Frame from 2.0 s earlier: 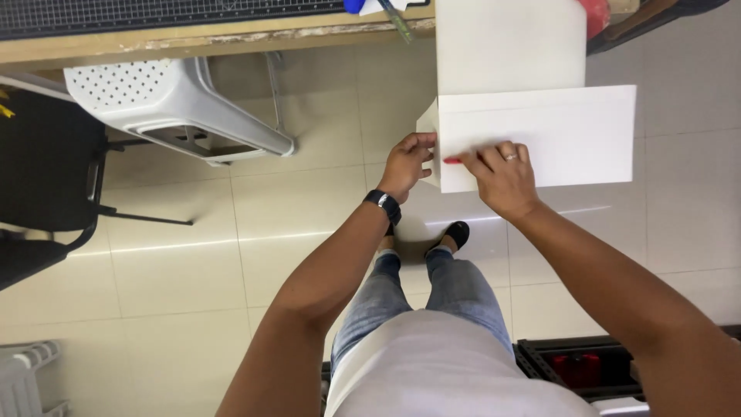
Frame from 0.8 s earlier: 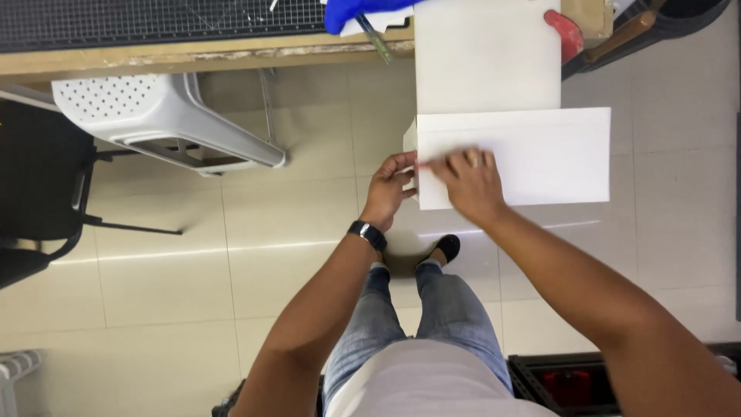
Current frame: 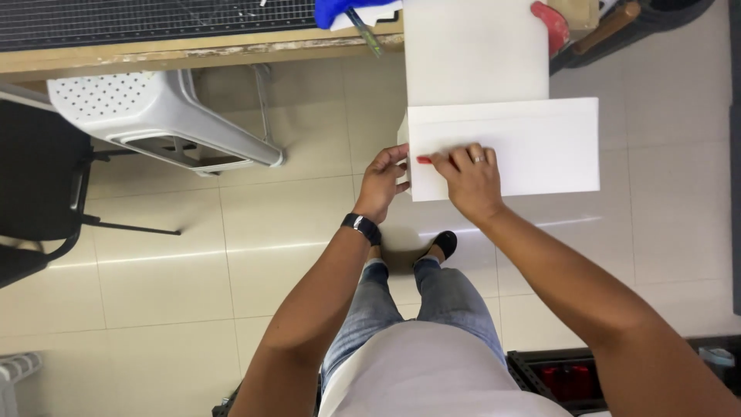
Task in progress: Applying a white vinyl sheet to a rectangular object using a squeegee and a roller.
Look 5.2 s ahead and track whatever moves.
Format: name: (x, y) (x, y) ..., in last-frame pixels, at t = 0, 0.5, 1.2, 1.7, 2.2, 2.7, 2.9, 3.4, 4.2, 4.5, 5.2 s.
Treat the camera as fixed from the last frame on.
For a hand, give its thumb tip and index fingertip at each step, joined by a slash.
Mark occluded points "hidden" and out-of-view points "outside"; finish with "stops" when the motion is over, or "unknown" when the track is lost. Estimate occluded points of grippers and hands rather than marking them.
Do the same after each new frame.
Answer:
red plastic squeegee: (426, 160) (426, 179) (498, 111) (433, 129) (435, 162) (499, 166) (577, 163) (447, 175) (437, 179) (425, 181) (534, 161)
left hand: (400, 169)/(408, 144) (399, 163)/(409, 143) (399, 146)/(402, 135) (399, 138)/(407, 137) (411, 147)/(401, 137) (427, 163)/(411, 136) (454, 188)/(440, 153) (448, 188)/(445, 155) (437, 189)/(399, 148) (434, 189)/(403, 150) (430, 188)/(401, 147)
right hand: (444, 166)/(434, 162) (444, 182)/(433, 178) (502, 139)/(513, 118) (458, 152)/(463, 129) (455, 189)/(455, 164) (505, 195)/(505, 172) (573, 184)/(599, 157) (467, 193)/(472, 166) (451, 198)/(452, 177) (444, 196)/(441, 170) (530, 184)/(537, 162)

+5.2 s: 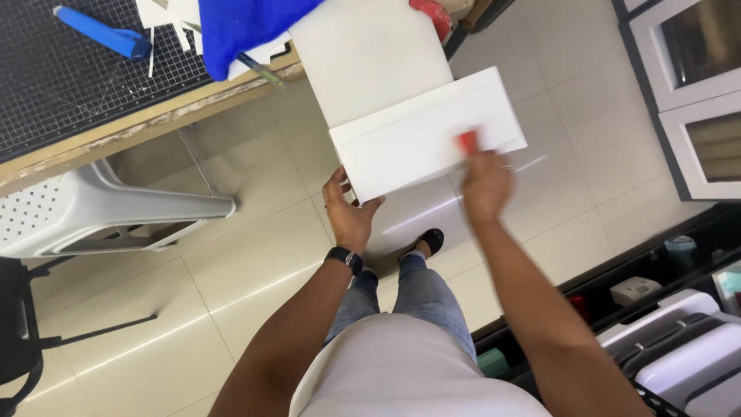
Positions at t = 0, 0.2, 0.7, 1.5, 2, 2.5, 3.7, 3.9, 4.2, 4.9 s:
red plastic squeegee: (468, 142) (431, 157) (400, 168) (480, 165) (501, 161) (478, 130) (421, 138) (395, 114) (384, 121) (369, 133)
rectangular cardboard box: (427, 137) (428, 141) (430, 140) (388, 162) (380, 165) (388, 168) (394, 150) stops
white vinyl sheet: (428, 134) (429, 139) (431, 136) (387, 161) (379, 163) (387, 167) (393, 148) stops
left hand: (382, 196)/(343, 167) (382, 196)/(345, 166) (384, 197)/(345, 167) (412, 197)/(421, 168) (456, 133)/(478, 124) (450, 161)/(460, 131) (421, 181)/(417, 159) stops
right hand: (472, 163)/(471, 142) (449, 179)/(443, 163) (429, 179)/(422, 173) (478, 166)/(482, 149) (499, 173)/(497, 141) (491, 131)/(477, 118) (436, 136)/(419, 136) (418, 115)/(400, 115) (407, 117)/(390, 118) (389, 131)/(374, 130)

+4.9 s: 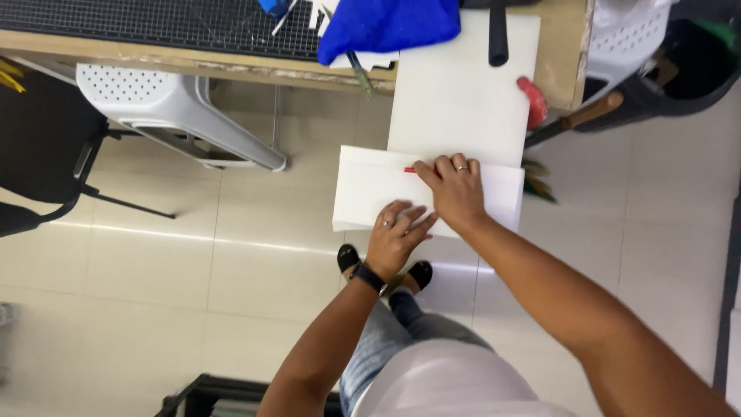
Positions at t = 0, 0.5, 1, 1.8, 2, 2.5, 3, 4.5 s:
red plastic squeegee: (412, 170) (468, 161) (492, 174) (480, 171) (454, 167) (460, 209) (428, 168) (393, 158)
rectangular cardboard box: (428, 197) (420, 193) (425, 197) (423, 195) (420, 193) (432, 198) (464, 197) (464, 195)
white vinyl sheet: (428, 195) (420, 190) (425, 195) (423, 193) (420, 191) (432, 195) (463, 196) (466, 194)
left hand: (432, 232)/(436, 214) (433, 232)/(434, 213) (432, 232)/(435, 213) (432, 231)/(435, 212) (433, 231)/(434, 211) (390, 230)/(333, 173) (418, 235)/(360, 179) (418, 237)/(371, 178)
right hand: (430, 178)/(418, 170) (484, 182)/(476, 171) (502, 189)/(494, 178) (490, 180)/(484, 167) (465, 176)/(458, 162) (473, 213)/(462, 194) (438, 176)/(428, 164) (405, 169)/(397, 150)

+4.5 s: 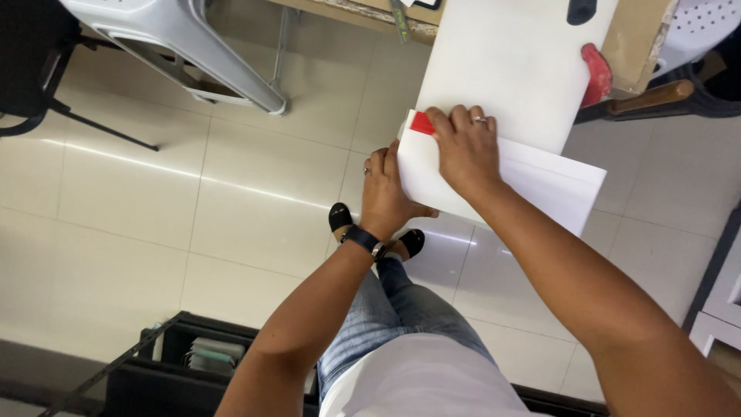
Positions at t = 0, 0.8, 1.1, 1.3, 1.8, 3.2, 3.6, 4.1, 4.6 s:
red plastic squeegee: (424, 123) (523, 165) (415, 168) (579, 238) (618, 234) (513, 86) stops
rectangular cardboard box: (500, 180) (498, 185) (505, 185) (503, 186) (503, 183) (467, 194) (488, 191) (509, 186) (478, 176)
white vinyl sheet: (502, 178) (495, 181) (500, 178) (497, 178) (492, 176) (454, 198) (511, 208) (516, 195) (472, 183)
left hand: (438, 218)/(395, 143) (418, 212)/(396, 140) (408, 155)/(402, 139) (415, 165)/(408, 143) (417, 156)/(406, 142) (381, 118)/(369, 141) (389, 138)/(386, 145) (412, 160)/(393, 143) (408, 161)/(379, 124)
right hand: (436, 138)/(431, 114) (513, 189)/(529, 172) (430, 202)/(437, 173) (547, 248)/(571, 237) (597, 243)/(641, 228) (513, 206)/(525, 191) (401, 181)/(414, 159) (550, 216)/(580, 210) (543, 197)/(569, 205)

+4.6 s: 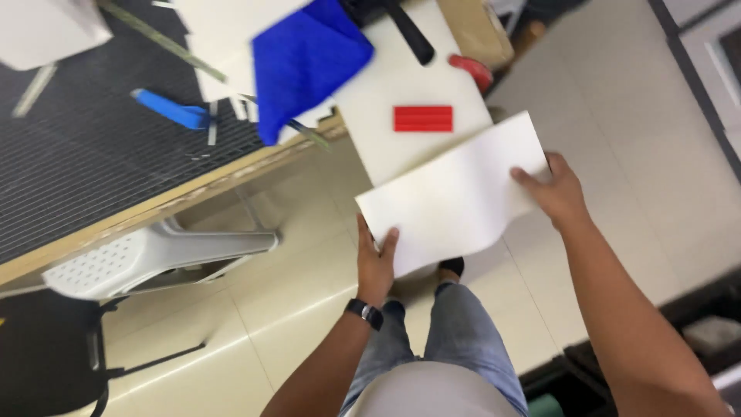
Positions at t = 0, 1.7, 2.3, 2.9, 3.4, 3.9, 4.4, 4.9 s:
white vinyl sheet: (454, 195) (306, 266) (348, 250) stops
thin brown paintbrush: hidden hidden hidden hidden hidden (619, 150) (596, 160) (592, 162)
left hand: (396, 225)/(355, 213) (334, 279)/(341, 271) (426, 217)/(419, 210) (509, 217)/(508, 189) (511, 209)/(516, 182) (521, 204)/(547, 171) (517, 205)/(541, 178) (515, 213)/(512, 167)
right hand: (511, 169)/(535, 157) outside outside outside outside (597, 142)/(587, 151) (577, 154)/(568, 159) (571, 156)/(566, 165)

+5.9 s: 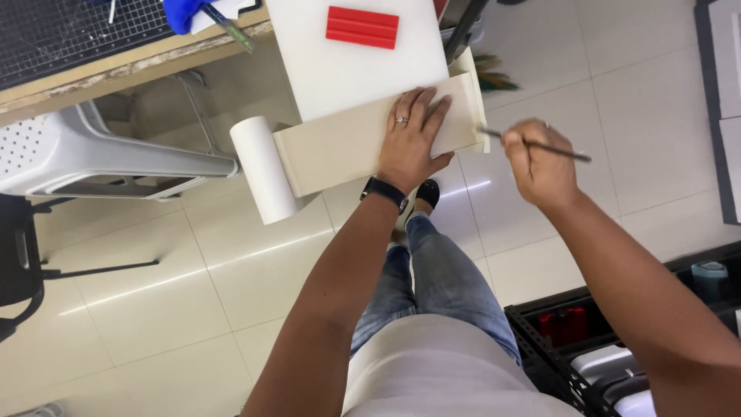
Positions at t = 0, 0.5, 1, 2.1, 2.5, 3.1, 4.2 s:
red plastic squeegee: (362, 27) (362, 27) (362, 27) (362, 27) (362, 27) (357, 25) (490, 71)
thin brown paintbrush: (534, 144) (530, 153) (509, 137) outside hidden hidden hidden
right hand: (509, 132)/(508, 140) (504, 146)/(504, 155) (487, 121)/(493, 131) outside outside (363, 41)/(359, 2) (485, 76)/(495, 59)

